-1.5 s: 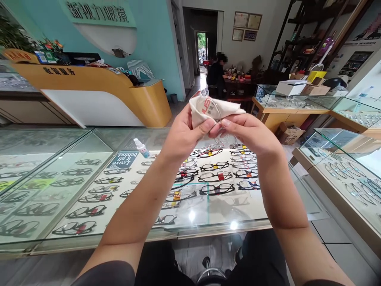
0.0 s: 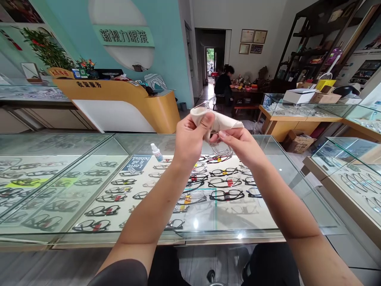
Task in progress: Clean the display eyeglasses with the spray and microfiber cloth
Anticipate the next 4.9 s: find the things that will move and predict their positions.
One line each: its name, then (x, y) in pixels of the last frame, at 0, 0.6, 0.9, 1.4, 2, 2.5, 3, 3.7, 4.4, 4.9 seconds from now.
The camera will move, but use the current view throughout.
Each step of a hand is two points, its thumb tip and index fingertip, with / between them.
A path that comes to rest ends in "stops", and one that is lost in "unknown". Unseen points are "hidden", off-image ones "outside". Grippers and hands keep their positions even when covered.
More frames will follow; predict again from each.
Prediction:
clear-framed eyeglasses: (214, 133) (215, 136) (219, 135) (215, 135) (215, 135) (211, 135) (238, 131) (233, 134) (223, 112) (224, 114)
beige microfiber cloth: (213, 122) (213, 124) (215, 120) (212, 123) (212, 122) (210, 123) (214, 146) (223, 156) (220, 140) (221, 140)
left hand: (215, 113)/(211, 118) (208, 112)/(210, 119) (225, 129)/(214, 122) (211, 111)/(212, 118) (207, 109)/(211, 116) (201, 101)/(210, 116) (216, 115)/(215, 132) (231, 139)/(229, 149) (221, 119)/(219, 131) (223, 120)/(222, 130)
right hand: (215, 133)/(209, 143) (217, 134)/(210, 143) (218, 131)/(213, 142) (217, 133)/(212, 143) (218, 132)/(211, 140) (213, 133)/(206, 140) (238, 141)/(238, 144) (239, 145)/(224, 145) (221, 114)/(221, 117) (224, 117)/(221, 120)

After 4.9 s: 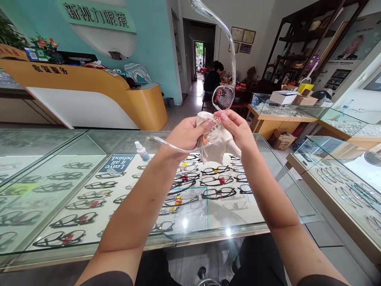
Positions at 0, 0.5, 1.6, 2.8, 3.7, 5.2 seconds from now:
left hand: (218, 118)/(216, 128) (220, 117)/(214, 125) (230, 137)/(222, 135) (229, 129)/(220, 132) (228, 125)/(218, 129) (224, 122)/(209, 136)
right hand: (219, 115)/(215, 118) (223, 115)/(215, 114) (220, 116)/(215, 120) (228, 110)/(222, 114) (221, 113)/(216, 116) (216, 114)/(211, 119)

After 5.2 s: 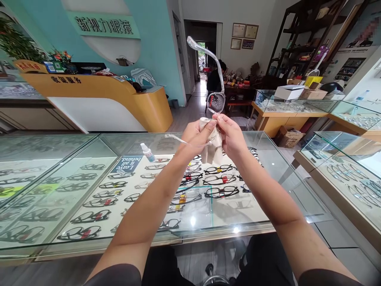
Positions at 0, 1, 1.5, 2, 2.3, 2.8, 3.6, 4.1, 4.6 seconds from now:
clear-framed eyeglasses: (215, 114) (206, 131) (205, 132) (205, 125) (207, 126) (209, 128) (209, 132) (210, 129) (205, 117)
beige microfiber cloth: (212, 141) (200, 123) (199, 126) (202, 126) (201, 126) (204, 128) (203, 128) (203, 127) (199, 124)
left hand: (222, 121)/(209, 135) (205, 118)/(205, 120) (209, 119)/(201, 120) (200, 114)/(201, 117) (209, 121)/(202, 120) (208, 119)/(205, 121) (212, 126)/(206, 123) (211, 121)/(205, 120) (191, 104)/(196, 116)
right hand: (214, 114)/(211, 119) (206, 127)/(204, 133) (205, 129)/(203, 133) (213, 122)/(212, 128) (210, 125)/(210, 131) (210, 124)/(213, 132) (208, 125)/(210, 134) (210, 122)/(212, 131) (222, 117)/(221, 127)

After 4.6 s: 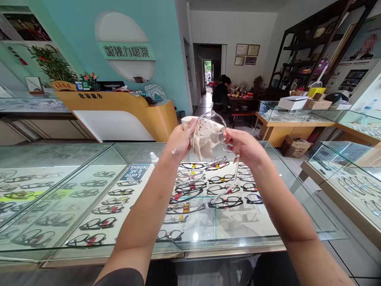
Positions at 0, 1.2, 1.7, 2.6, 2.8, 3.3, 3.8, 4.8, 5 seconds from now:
clear-framed eyeglasses: (210, 130) (222, 129) (220, 125) (223, 125) (222, 126) (221, 126) (211, 120) (220, 124) (218, 124)
beige microfiber cloth: (204, 136) (211, 152) (212, 145) (217, 147) (216, 147) (214, 145) (207, 142) (216, 145) (213, 145)
left hand: (198, 119)/(202, 128) (222, 144)/(223, 146) (226, 142)/(221, 142) (222, 133)/(225, 141) (222, 132)/(224, 139) (221, 131)/(220, 138) (205, 122)/(208, 132) (221, 132)/(219, 138) (213, 128)/(214, 138)
right hand: (225, 130)/(224, 139) (232, 131)/(228, 136) (220, 123)/(218, 128) (222, 124)/(219, 129) (221, 124)/(219, 129) (220, 126)/(218, 131) (213, 137)/(207, 122) (221, 125)/(218, 130) (217, 131)/(216, 131)

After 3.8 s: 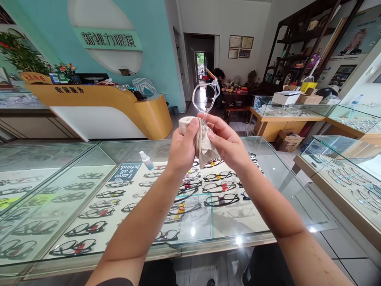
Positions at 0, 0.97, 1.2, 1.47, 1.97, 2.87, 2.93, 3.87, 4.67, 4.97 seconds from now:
clear-framed eyeglasses: (204, 115) (214, 120) (211, 119) (210, 118) (215, 121) (215, 122) (217, 120) (235, 132) (240, 143) (238, 140)
beige microfiber cloth: (200, 139) (210, 142) (206, 142) (203, 144) (205, 144) (210, 144) (212, 144) hidden (105, 213) (105, 213)
left hand: (197, 117)/(202, 128) (215, 128)/(213, 135) (207, 123)/(208, 135) (203, 120)/(207, 130) unknown
right hand: (206, 133)/(199, 117) (215, 120)/(212, 126) (211, 127)/(210, 127) (208, 138)/(207, 126) (213, 123)/(212, 129) (216, 122)/(213, 129) (219, 119)/(214, 127) (235, 129)/(237, 140) (240, 141)/(246, 151) (240, 138)/(244, 149)

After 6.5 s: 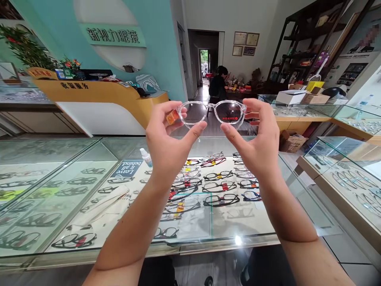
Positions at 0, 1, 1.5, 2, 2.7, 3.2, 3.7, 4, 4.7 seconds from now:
left hand: (208, 125)/(184, 106) (205, 124)/(182, 104) (209, 125)/(185, 107) (199, 123)/(182, 99) (207, 125)/(182, 108) (207, 123)/(187, 109) (209, 124)/(185, 110) (210, 125)/(185, 110) (210, 127)/(187, 110)
right hand: (224, 125)/(240, 100) (230, 122)/(239, 98) (227, 123)/(236, 102) (230, 122)/(242, 89) (226, 122)/(233, 98) (228, 122)/(238, 99) (226, 124)/(235, 104) (227, 124)/(232, 108) (226, 125)/(229, 113)

